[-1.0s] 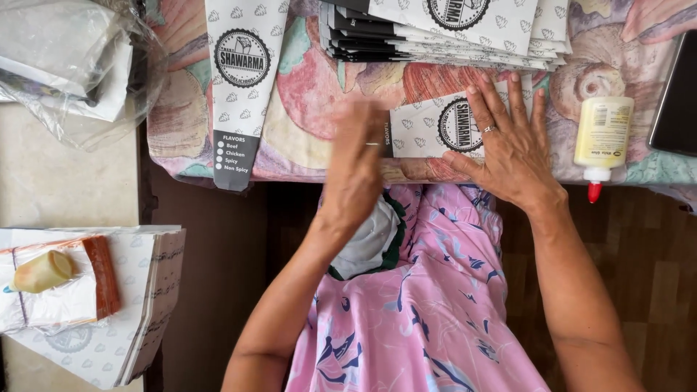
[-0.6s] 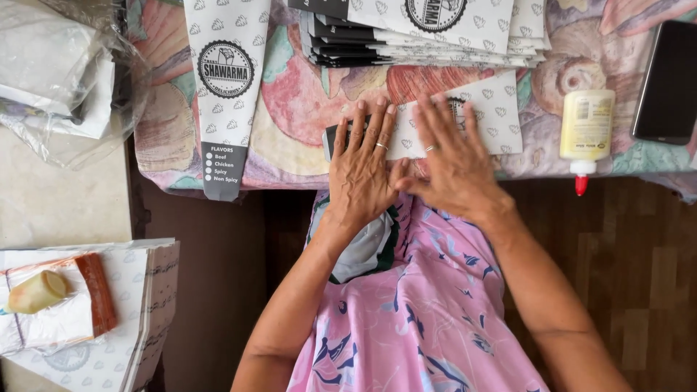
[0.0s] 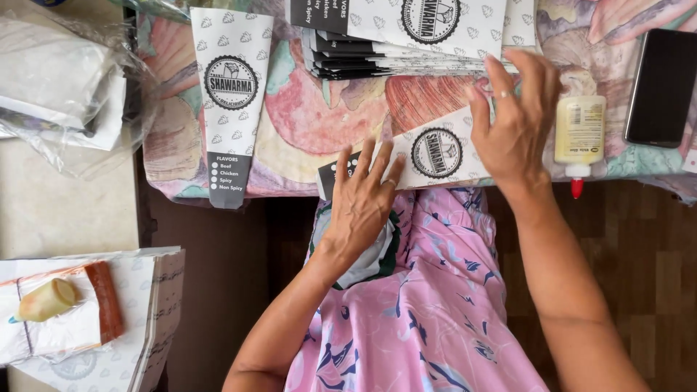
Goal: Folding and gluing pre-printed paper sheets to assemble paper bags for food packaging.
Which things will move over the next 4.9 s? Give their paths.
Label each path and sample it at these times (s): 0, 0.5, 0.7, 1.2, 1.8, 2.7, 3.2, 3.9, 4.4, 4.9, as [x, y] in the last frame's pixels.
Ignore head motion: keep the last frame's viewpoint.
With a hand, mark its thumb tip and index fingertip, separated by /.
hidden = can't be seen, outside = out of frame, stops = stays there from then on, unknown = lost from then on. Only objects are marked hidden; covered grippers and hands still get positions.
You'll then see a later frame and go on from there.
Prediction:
white shawarma paper bag: [419, 156] [228, 98] [230, 100] [227, 109] stops
white shawarma paper bag: [408, 19] [413, 38] [422, 99] [428, 130] [429, 133] [430, 134] [434, 131] [436, 135] [437, 135] [432, 132]
yellow glue bottle with red tip: [579, 133] [579, 133] [579, 133] [579, 133] [614, 128] [600, 163] [577, 160] [563, 168] [562, 168] [453, 160]
left hand: [388, 184]/[399, 161] [207, 125]/[176, 112] [230, 123]/[206, 113] [390, 159]/[404, 147] [403, 154]/[405, 151] [414, 126]/[398, 133] [407, 123]/[396, 136] [404, 118]/[393, 126] [402, 119]/[393, 122] [413, 119]/[405, 120]
right hand: [466, 82]/[486, 62] [464, 70]/[458, 70] [474, 127]/[466, 122] [495, 153]/[510, 134] [621, 121]/[629, 120] [603, 167]/[638, 151] [577, 167]/[612, 150] [560, 172]/[596, 165] [555, 171]/[591, 166] [445, 164]/[473, 149]

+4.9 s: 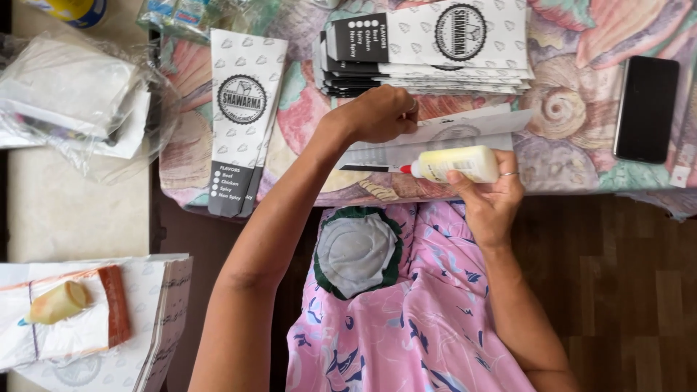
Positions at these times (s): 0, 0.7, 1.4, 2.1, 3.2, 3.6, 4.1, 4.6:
white shawarma paper bag: [436, 139] [435, 142] [434, 142] [434, 144] [435, 143] [433, 144] [422, 153] [221, 111]
yellow glue bottle with red tip: [455, 166] [519, 147] [569, 139] stops
left hand: [417, 129]/[409, 130] [412, 146]/[409, 145] [413, 172]/[423, 166] [412, 181]/[424, 164] [383, 161]/[333, 125] [403, 187]/[399, 144] [393, 204]/[388, 159] [222, 158]/[203, 144]
right hand: [448, 170]/[474, 156] [524, 148]/[557, 132] [494, 167]/[490, 171] [484, 168]/[473, 141] [488, 176]/[488, 104] [386, 226]/[406, 152] [469, 196]/[504, 153] [463, 77]/[458, 46]

